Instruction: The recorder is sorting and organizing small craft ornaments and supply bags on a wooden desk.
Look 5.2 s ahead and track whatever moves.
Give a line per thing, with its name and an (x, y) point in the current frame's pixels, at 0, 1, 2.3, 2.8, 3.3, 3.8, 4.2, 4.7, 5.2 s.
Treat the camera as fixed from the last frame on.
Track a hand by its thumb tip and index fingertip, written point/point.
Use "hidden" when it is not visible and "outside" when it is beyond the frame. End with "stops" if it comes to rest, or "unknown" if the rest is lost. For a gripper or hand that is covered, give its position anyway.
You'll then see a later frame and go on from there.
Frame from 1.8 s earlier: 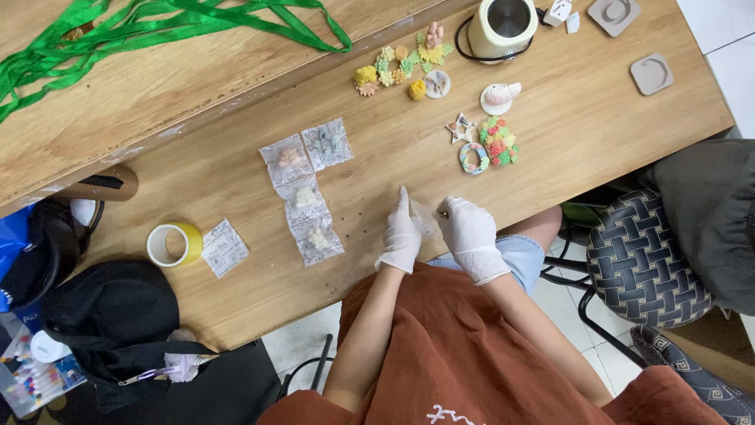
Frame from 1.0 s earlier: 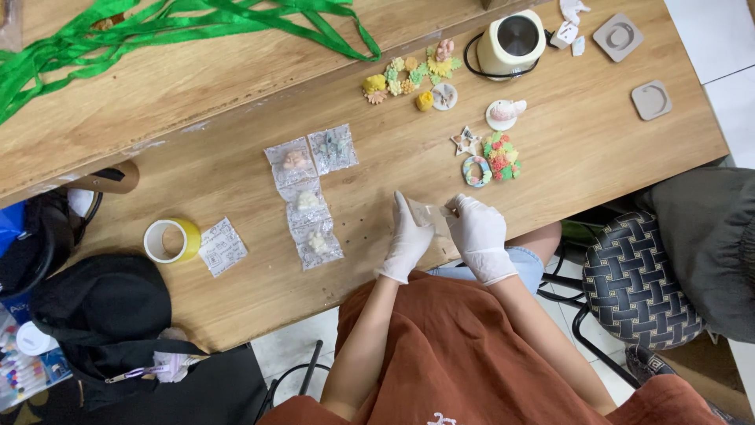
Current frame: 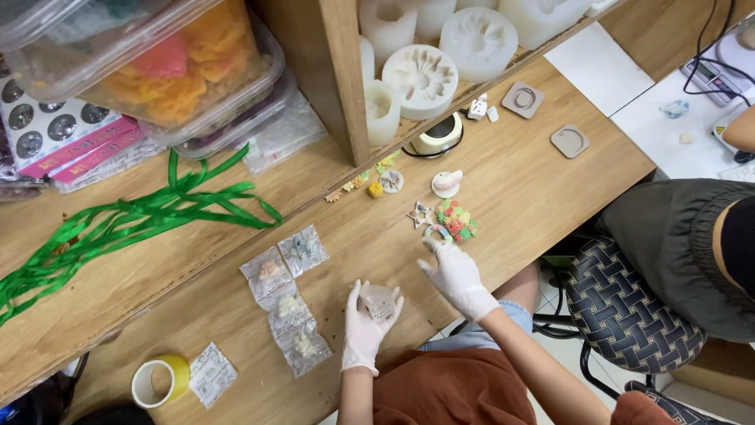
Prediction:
clear printed plastic bag: (376, 301) (359, 304) (357, 299) (366, 302) (378, 290) (394, 317) (412, 303) (404, 319) (406, 330)
star-shaped ornament: (421, 215) (416, 261) (363, 314) (364, 312) (373, 288) hidden hidden hidden hidden
left hand: (355, 285)/(368, 283) (330, 295)/(345, 286) (327, 298)/(340, 284) (340, 291)/(351, 279) (363, 284)/(367, 266) (385, 302)/(391, 272) (379, 319)/(373, 284) (374, 308)/(381, 297) (360, 317)/(378, 312)
right hand: (420, 262)/(426, 241) (414, 259)/(404, 250) (378, 334)/(371, 316) (382, 338)/(376, 316) (388, 332)/(395, 308) (414, 328)/(386, 307) (418, 295)/(413, 287) (420, 286)/(415, 264) (433, 291)/(423, 285)

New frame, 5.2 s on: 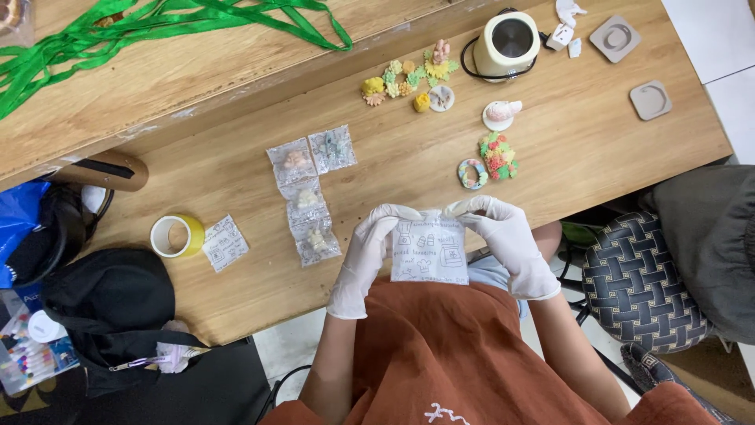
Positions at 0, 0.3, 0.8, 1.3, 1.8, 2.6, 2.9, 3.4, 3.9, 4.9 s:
clear printed plastic bag: (429, 248) (427, 246) (422, 241) (415, 212) (442, 227) (440, 235) (388, 197) (360, 197) (369, 197) (391, 212)
star-shaped ornament: hidden hidden hidden (422, 205) (448, 219) (439, 225) (389, 195) (359, 195) (368, 194) hidden
left hand: (392, 219)/(412, 219) (419, 226)/(417, 207) (409, 218)/(399, 180) (392, 213)/(401, 200) (420, 223)/(429, 212) (439, 239)/(443, 225) (389, 198)/(391, 190) (395, 223)/(353, 205) (363, 225)/(349, 208) (380, 226)/(381, 209)
right hand: (466, 219)/(458, 212) (447, 212)/(441, 197) (443, 222)/(446, 221) (434, 231)/(443, 216) (467, 196)/(467, 212) (460, 209)/(462, 216) (459, 226)/(455, 220) (465, 233)/(462, 230) (426, 218)/(424, 215) (414, 209)/(406, 204)

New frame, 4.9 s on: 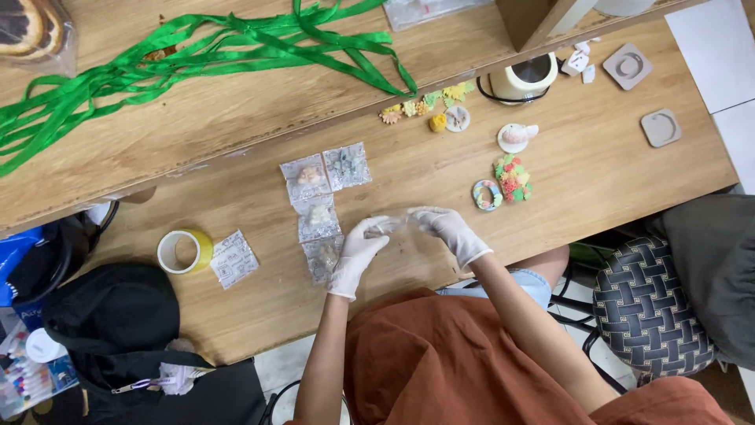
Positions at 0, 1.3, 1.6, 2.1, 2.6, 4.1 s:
clear printed plastic bag: (395, 222) (406, 230) (406, 231) (404, 236) (399, 216) (364, 202)
left hand: (383, 235)/(384, 218) (388, 223)/(396, 217) (396, 230)/(397, 218) (398, 230)/(397, 216) (386, 234)/(392, 227) (374, 227)/(382, 202)
right hand: (418, 218)/(410, 213) (428, 210)/(427, 198) (416, 220)/(415, 207) (423, 225)/(422, 218) (424, 229)/(421, 219) (458, 253)/(458, 239)

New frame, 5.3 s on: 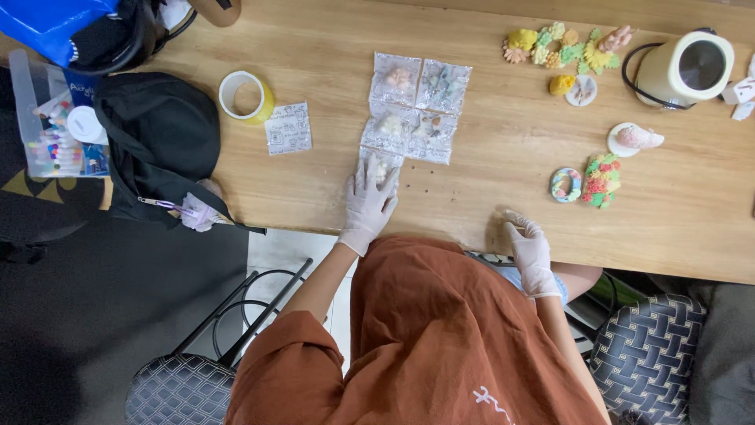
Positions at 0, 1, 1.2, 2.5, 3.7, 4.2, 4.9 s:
clear printed plastic bag: (288, 129) (293, 122) (329, 146) (518, 201) (491, 210) (499, 216) (518, 223)
left hand: (393, 199)/(397, 167) (307, 137)/(302, 122) (333, 161)/(327, 151) (521, 218)/(522, 199) (498, 208)/(486, 174) (505, 216)/(475, 186) (514, 215)/(506, 168)
right hand: (506, 225)/(507, 214) (515, 220)/(515, 208) (512, 219)/(510, 208) (531, 215)/(537, 202) (528, 227)/(541, 206) (527, 234)/(534, 207) (518, 231)/(522, 219)

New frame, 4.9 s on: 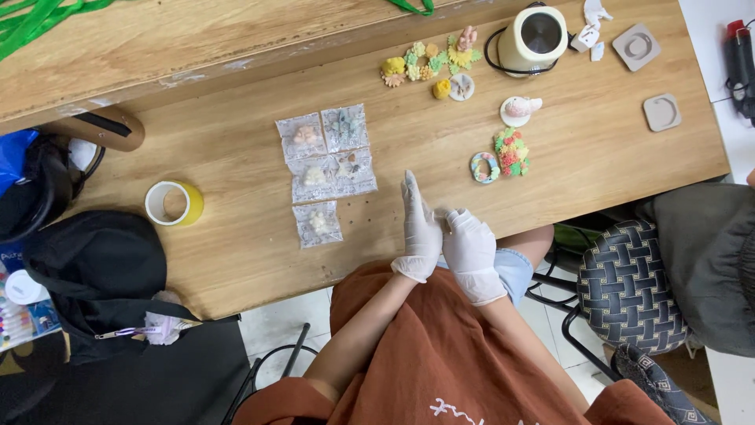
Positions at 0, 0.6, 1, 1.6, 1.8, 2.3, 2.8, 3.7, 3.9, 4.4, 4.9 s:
clear printed plastic bag: (439, 217) (433, 218) (433, 221) (429, 216) (426, 208) (424, 211) (404, 211) (386, 208) (375, 199) (385, 184) (383, 192)
round white ornament: (461, 87) (461, 87) (461, 87) (461, 87) (461, 87) (461, 87) (461, 87) (459, 123) (460, 164) (387, 236) (386, 221)
left hand: (436, 211)/(407, 173) (420, 211)/(422, 177) (420, 225)/(401, 183) (427, 223)/(405, 186) (438, 221)/(402, 189) (419, 180)/(427, 192) (386, 187)/(402, 193) (359, 187)/(383, 185) (344, 178)/(365, 173) (351, 164)/(366, 151) (344, 172)/(360, 148)
right hand: (443, 224)/(441, 212) (438, 221)/(445, 219) (440, 220)/(444, 218) (441, 213)/(443, 210) (439, 211)/(443, 208) (434, 205)/(436, 201) (455, 143)/(465, 123) (454, 128)/(466, 129) (471, 165)/(477, 175) (411, 228)/(400, 235) (410, 215)/(399, 208)

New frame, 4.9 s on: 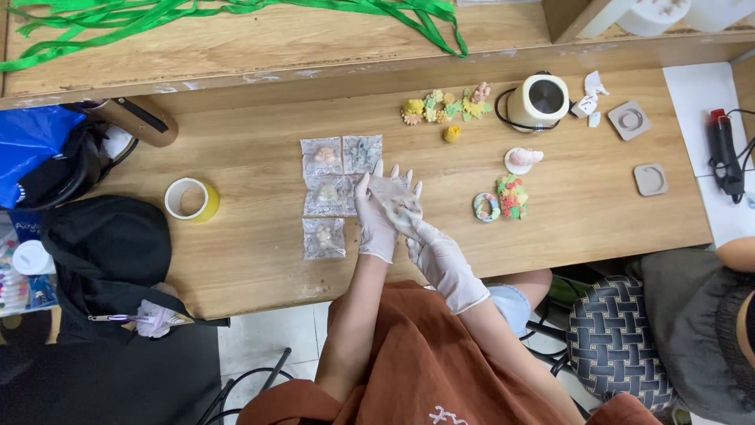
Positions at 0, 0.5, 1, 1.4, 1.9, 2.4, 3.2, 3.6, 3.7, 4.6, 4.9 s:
clear printed plastic bag: (395, 201) (430, 196) (444, 208) (441, 226) (449, 236) (450, 246) (441, 266) (442, 268) (441, 267) (442, 245) (431, 238)
round white ornament: (402, 216) (431, 202) (457, 206) hidden hidden hidden hidden hidden hidden (457, 224) (446, 218)
left hand: (363, 176)/(379, 159) (404, 170)/(422, 156) (424, 190)/(440, 174) (423, 209)/(440, 200) (439, 233)/(446, 212) (446, 242)/(451, 232) (433, 249)/(438, 214) (426, 246)/(435, 246) (421, 243)/(434, 248) (446, 271)/(417, 210) (413, 247)/(415, 238)
right hand: (419, 223)/(409, 216) (434, 223)/(438, 224) (454, 233)/(490, 200) (454, 241)/(453, 214) (463, 233)/(460, 222) (465, 224)/(470, 220) (473, 230)/(461, 226) (464, 250)/(460, 248) (462, 253)/(458, 252) (459, 244)/(449, 224) (458, 239)/(451, 228)

